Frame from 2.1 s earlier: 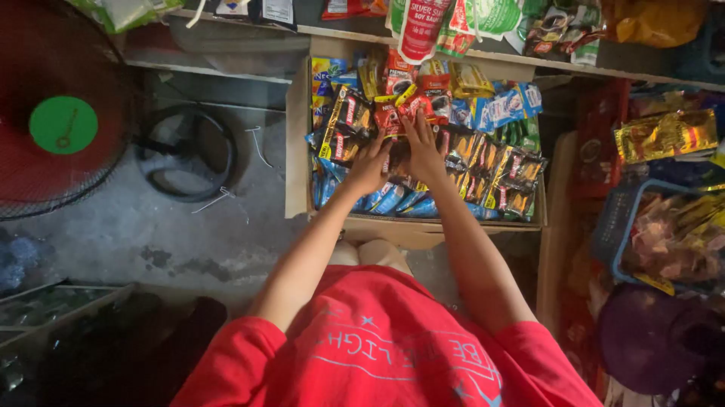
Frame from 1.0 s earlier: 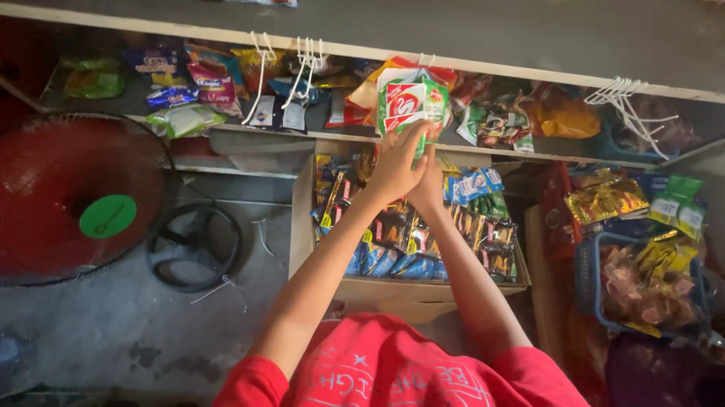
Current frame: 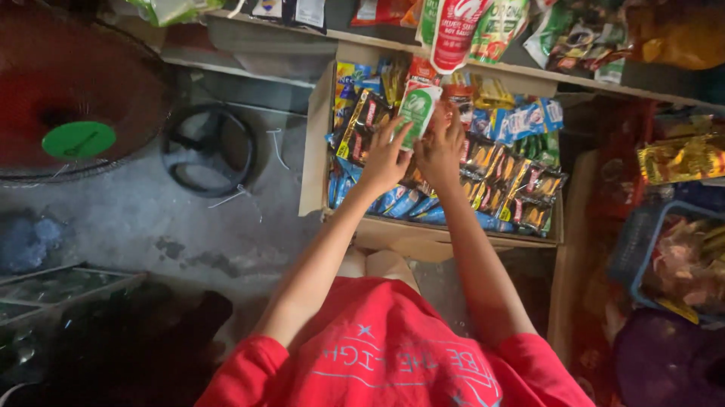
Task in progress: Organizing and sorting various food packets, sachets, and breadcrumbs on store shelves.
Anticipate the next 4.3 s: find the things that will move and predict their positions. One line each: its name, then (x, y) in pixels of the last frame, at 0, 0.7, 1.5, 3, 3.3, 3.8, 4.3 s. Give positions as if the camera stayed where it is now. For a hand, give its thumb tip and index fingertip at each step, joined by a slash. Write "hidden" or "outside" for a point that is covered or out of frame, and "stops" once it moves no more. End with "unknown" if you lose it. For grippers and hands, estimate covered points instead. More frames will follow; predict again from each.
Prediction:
small green and white vinegar pouch: (416, 112) (408, 118) (406, 139) stops
red soy sauce pouch: (457, 29) (457, 29) (467, 73) (433, 124) (430, 125) (456, 162) (456, 162)
green Del Monte sauce pouch: (498, 25) (498, 25) (498, 25) (498, 25) (498, 25) (485, 54) (502, 112)
left hand: (407, 152)/(410, 122) (407, 182)/(402, 137) (455, 70)/(433, 45) (392, 201)/(394, 158) (392, 210)/(394, 158) (439, 116)/(436, 72) (476, 102)/(498, 61)
right hand: (417, 140)/(439, 103) (419, 148)/(411, 123) (475, 63)/(469, 38) (401, 176)/(415, 144) (398, 185)/(414, 144) (501, 74)/(505, 59) (479, 103)/(467, 93)

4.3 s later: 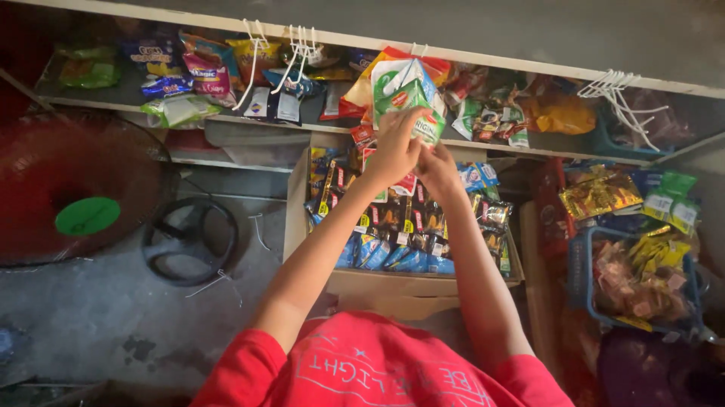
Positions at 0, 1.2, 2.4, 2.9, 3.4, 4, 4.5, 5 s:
green Del Monte sauce pouch: (421, 124) (396, 183) (408, 168) stops
pineapple tidbits pouch: (392, 101) (392, 101) (407, 112) (410, 123) (408, 174) (380, 197) (361, 178) (363, 174)
left hand: (419, 140)/(427, 109) (373, 242)/(373, 211) (392, 173)/(387, 142) (425, 150)/(435, 119) (416, 168)/(399, 136) (374, 217)/(360, 193) (368, 221)/(366, 194) (365, 217)/(371, 188)
right hand: (422, 143)/(413, 138) (384, 220)/(379, 196) (430, 122)/(448, 108) (403, 159)/(425, 127) (407, 190)/(422, 157) (390, 206)/(389, 206) (370, 211)/(369, 181) (373, 214)/(372, 177)

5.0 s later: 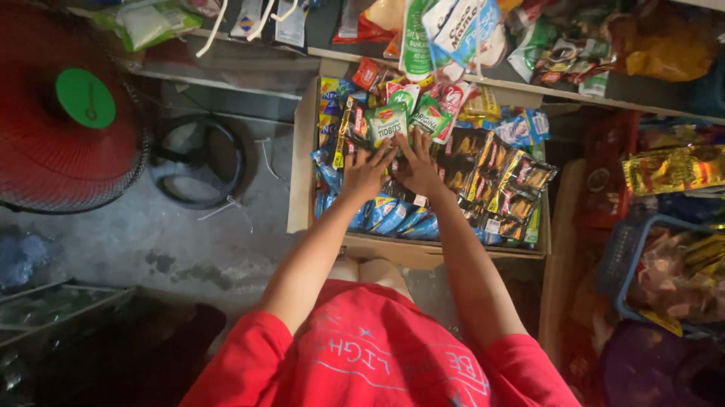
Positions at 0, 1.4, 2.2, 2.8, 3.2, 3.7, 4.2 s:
pineapple tidbits pouch: (387, 127) (403, 164) (398, 147) (396, 139) (389, 132) stops
Coco Mama coconut milk pouch: (464, 25) (467, 46) (430, 158) (434, 143) (434, 132) stops
left hand: (387, 177)/(396, 145) (465, 66)/(456, 53) (414, 123)/(429, 109) (404, 162)/(401, 139) (390, 182)/(397, 147) (387, 177)/(398, 144) (481, 126)/(511, 75)
right hand: (396, 175)/(399, 132) (474, 79)/(477, 39) (425, 185)/(416, 156) (433, 175)/(455, 153) (408, 184)/(432, 145) (418, 175)/(427, 139) (451, 79)/(486, 36)

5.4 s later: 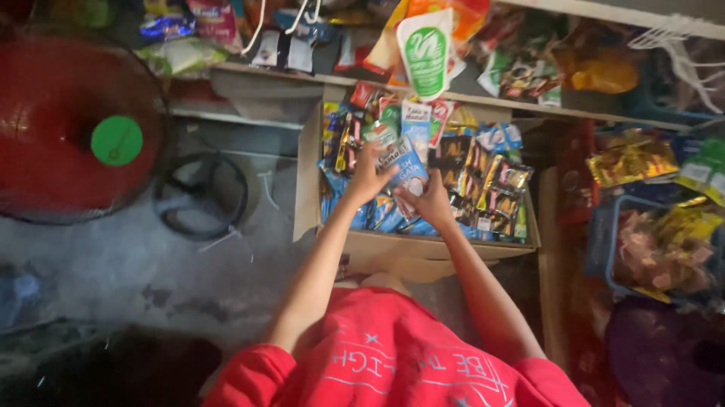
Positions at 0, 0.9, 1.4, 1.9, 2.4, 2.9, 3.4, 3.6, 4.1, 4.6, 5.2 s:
Coco Mama coconut milk pouch: (404, 166) (379, 139) (390, 137) stops
large green and white vinegar pouch: (426, 54) (426, 54) (426, 54) (414, 66) (428, 160) (416, 171) (424, 165) (417, 131) (425, 126) (443, 128) (443, 128)
orange and clear food packet: hidden hidden hidden (429, 44) (429, 44) (429, 44) (429, 44) (429, 44) (429, 44) (429, 44) (455, 28)
left hand: (396, 165)/(377, 135) (372, 203)/(379, 173) (381, 198)/(382, 166) (457, 116)/(464, 66) (453, 129)/(458, 66) (442, 153)/(418, 106) (401, 187)/(393, 147) (396, 196)/(394, 156) (389, 199)/(391, 162) (388, 181)/(397, 157) (460, 16)/outside
right hand: (397, 191)/(424, 170) (386, 202)/(382, 162) (412, 154)/(418, 128) (423, 99)/(435, 75) (435, 169)/(440, 153) (427, 188)/(437, 154) (431, 175)/(428, 174) (422, 152)/(433, 138) (397, 181)/(402, 144) (415, 188)/(409, 159) (471, 63)/(469, 43)

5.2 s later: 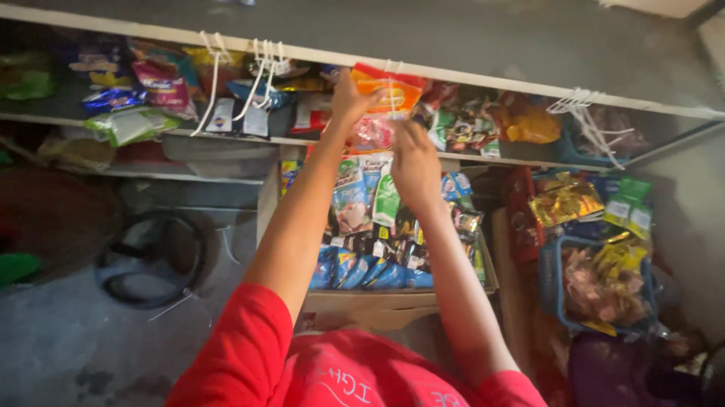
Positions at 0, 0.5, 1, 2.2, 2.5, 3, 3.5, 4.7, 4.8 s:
orange and clear food packet: (378, 111) (381, 154) (376, 193) (379, 212) (371, 200) (379, 195) (382, 174) stops
bread crumbs bag: hidden hidden (352, 133) (348, 151) (348, 151) (348, 151) (348, 151) (371, 214) (371, 213)
left hand: (388, 89)/(355, 63) (373, 129)/(366, 119) (378, 155)/(372, 123) (366, 227)/(351, 203) (363, 242)/(362, 208) (355, 243)/(359, 215) (353, 247)/(363, 215) (349, 222)/(355, 207) (351, 219)/(356, 204)
right hand: (395, 140)/(392, 122) (383, 147)/(375, 138) (387, 152)/(404, 143) (382, 229)/(402, 206) (379, 219)/(403, 195) (355, 239)/(370, 202) (358, 243)/(367, 214) (388, 238)/(387, 215) (387, 237)/(387, 214)

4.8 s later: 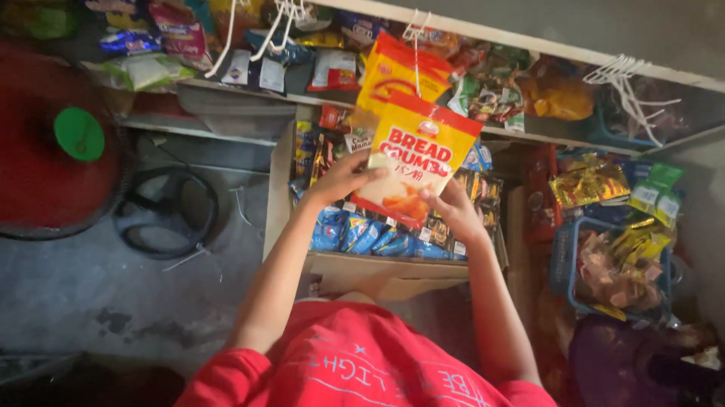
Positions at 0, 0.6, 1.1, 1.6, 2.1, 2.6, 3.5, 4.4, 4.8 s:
bread crumbs bag: (415, 159) (430, 159) (435, 148) (436, 164) stops
yellow packet with red logo: (399, 81) (399, 81) (399, 81) (399, 81) (405, 105) (400, 124) (416, 145) (391, 139) (399, 145)
left hand: (384, 173)/(388, 160) (374, 235)/(383, 193) (376, 235)/(388, 195) (364, 163)/(346, 140) (391, 132)/(382, 120) (385, 155)/(374, 137) (361, 196)/(355, 167) (363, 217)/(372, 186) (357, 182)/(362, 164)
right hand: (420, 195)/(420, 172) (411, 195)/(435, 173) (415, 188)/(439, 167) (404, 160)/(428, 134) (410, 138)/(428, 124) (406, 162)/(408, 157) (397, 174)/(424, 160) (375, 179)/(399, 145) (401, 166)/(426, 144)

